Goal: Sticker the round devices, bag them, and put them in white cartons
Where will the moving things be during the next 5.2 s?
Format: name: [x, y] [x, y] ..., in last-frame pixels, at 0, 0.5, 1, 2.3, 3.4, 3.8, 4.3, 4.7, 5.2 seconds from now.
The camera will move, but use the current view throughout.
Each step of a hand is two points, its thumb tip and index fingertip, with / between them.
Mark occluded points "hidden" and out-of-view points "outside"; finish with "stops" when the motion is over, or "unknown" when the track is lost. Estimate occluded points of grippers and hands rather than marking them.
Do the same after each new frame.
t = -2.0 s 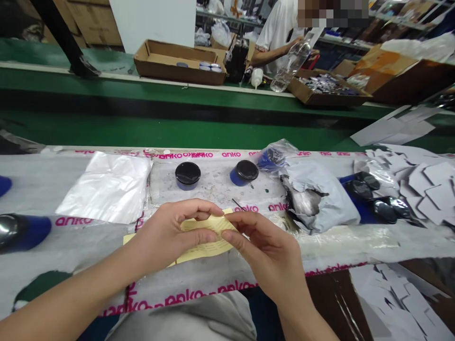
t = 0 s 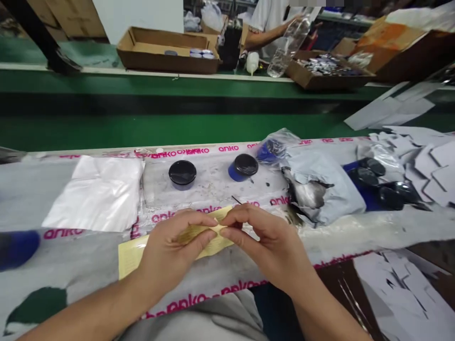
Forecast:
round blue and black device: [183, 174] [183, 174] [183, 174] [183, 174] [183, 174] [183, 174] [183, 174] [186, 192] [189, 191]
small clear sticker: hidden hidden hidden hidden [240, 224] [247, 214] [234, 200] [203, 177] [197, 176]
left hand: [211, 231]/[214, 225] [215, 235]/[225, 239] [220, 238]/[222, 232] [220, 235]/[227, 232] [223, 217]/[228, 215] [221, 221]/[233, 214] [189, 192]/[175, 165] [192, 206]/[181, 168] [197, 208]/[180, 162]
right hand: [221, 225]/[219, 227] [225, 232]/[228, 236] [227, 234]/[229, 238] [236, 232]/[237, 239] [244, 227]/[248, 233] [254, 210]/[256, 216] [232, 197]/[240, 206] [191, 178]/[205, 190] [193, 173]/[199, 178]

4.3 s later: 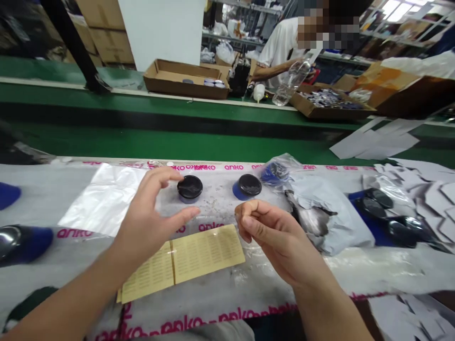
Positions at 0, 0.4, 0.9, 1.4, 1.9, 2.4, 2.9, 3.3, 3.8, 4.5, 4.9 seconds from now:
round blue and black device: [190, 189] [191, 204] [193, 204] [191, 208] [190, 210] [191, 210] [190, 210] [190, 210] [190, 210] [191, 191] [191, 191]
small clear sticker: [238, 217] [210, 192] [205, 191] [208, 201] [195, 214] [191, 214] [190, 214] [190, 214] [191, 212] [191, 193] hidden
left hand: [196, 205]/[187, 179] [197, 219]/[190, 182] [201, 222]/[189, 176] [197, 218]/[192, 177] [198, 220]/[195, 189] [197, 221]/[195, 192] [195, 220]/[194, 192] [195, 220]/[194, 193] [195, 220]/[193, 193] [195, 213]/[183, 169] [199, 207]/[194, 175]
right hand: [237, 214]/[244, 223] [200, 192]/[211, 204] [202, 187]/[207, 192] [207, 200]/[213, 208] [196, 207]/[199, 213] [194, 207]/[195, 214] [196, 207]/[196, 213] [197, 208]/[196, 212] [202, 208]/[205, 207] [251, 221]/[249, 217] [246, 238]/[236, 229]

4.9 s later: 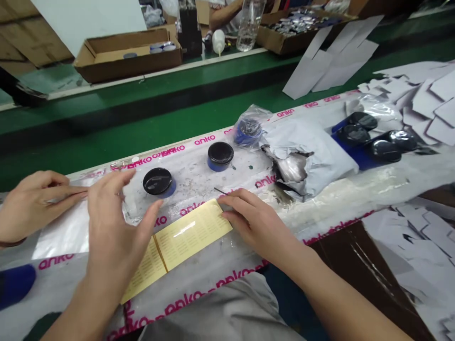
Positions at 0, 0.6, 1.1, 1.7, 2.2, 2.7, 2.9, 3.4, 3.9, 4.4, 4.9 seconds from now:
round blue and black device: [220, 156] [220, 156] [220, 156] [220, 156] [220, 161] [225, 180] [223, 193] [229, 199] stops
small clear sticker: hidden hidden hidden [222, 210] [250, 164] [244, 169] [245, 192] [236, 200] [234, 201] stops
left hand: [164, 198]/[143, 168] [206, 218]/[207, 205] [207, 222]/[209, 208] [205, 219]/[209, 208] [229, 172]/[218, 147] [236, 196]/[225, 162] [236, 205]/[220, 175] [238, 208]/[228, 182] stops
right hand: [226, 211]/[215, 205] [222, 210]/[216, 208] [223, 208]/[220, 213] [226, 202]/[231, 209] [254, 160]/[257, 169] [249, 168]/[251, 174] [252, 189]/[254, 196] [245, 201]/[246, 207] stops

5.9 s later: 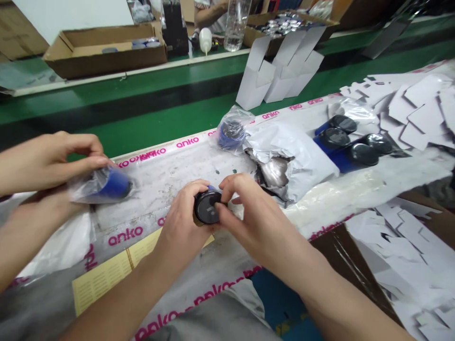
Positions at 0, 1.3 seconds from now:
round blue and black device: [208, 207] [197, 175]
left hand: [215, 216]/[208, 191] [153, 222]/[148, 221]
right hand: [226, 206]/[226, 206] [192, 198]/[192, 151]

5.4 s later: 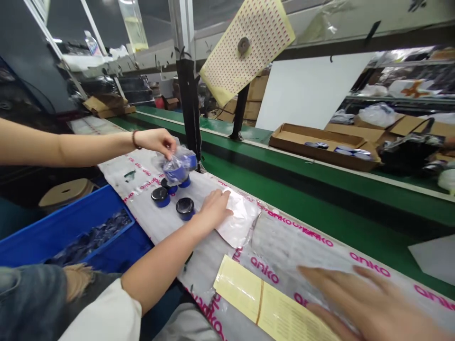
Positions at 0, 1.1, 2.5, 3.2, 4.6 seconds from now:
clear plastic bag: [238, 216] [233, 213] [299, 239] [292, 230] [287, 228]
left hand: [231, 212]/[230, 195] [224, 212]/[224, 218] [308, 228]/[296, 206] [283, 205]/[288, 215] [300, 252]/[288, 248]
right hand: [317, 298]/[306, 270] [238, 224]/[235, 227] [318, 225]/[319, 231] [307, 229]/[311, 213] [291, 231]/[306, 226]

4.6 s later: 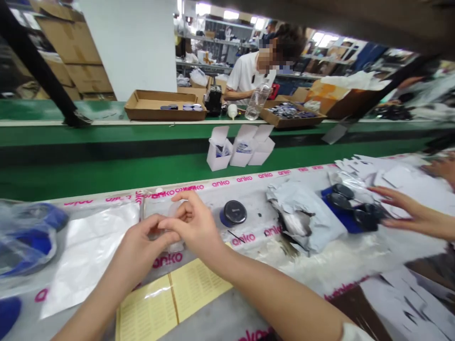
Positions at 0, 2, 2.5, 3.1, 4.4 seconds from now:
round blue and black device: [233, 213] hidden [234, 208] [203, 238] [191, 229]
clear plastic bag: [162, 216] [192, 217] [175, 207] stops
left hand: [178, 231]/[172, 233] [149, 236]/[161, 221] [167, 226]/[177, 210] [171, 227]/[181, 209] [170, 222]/[177, 205]
right hand: [159, 222]/[172, 202] [159, 225]/[159, 221] [223, 222]/[228, 194] [194, 262]/[194, 217] [189, 241]/[194, 198]

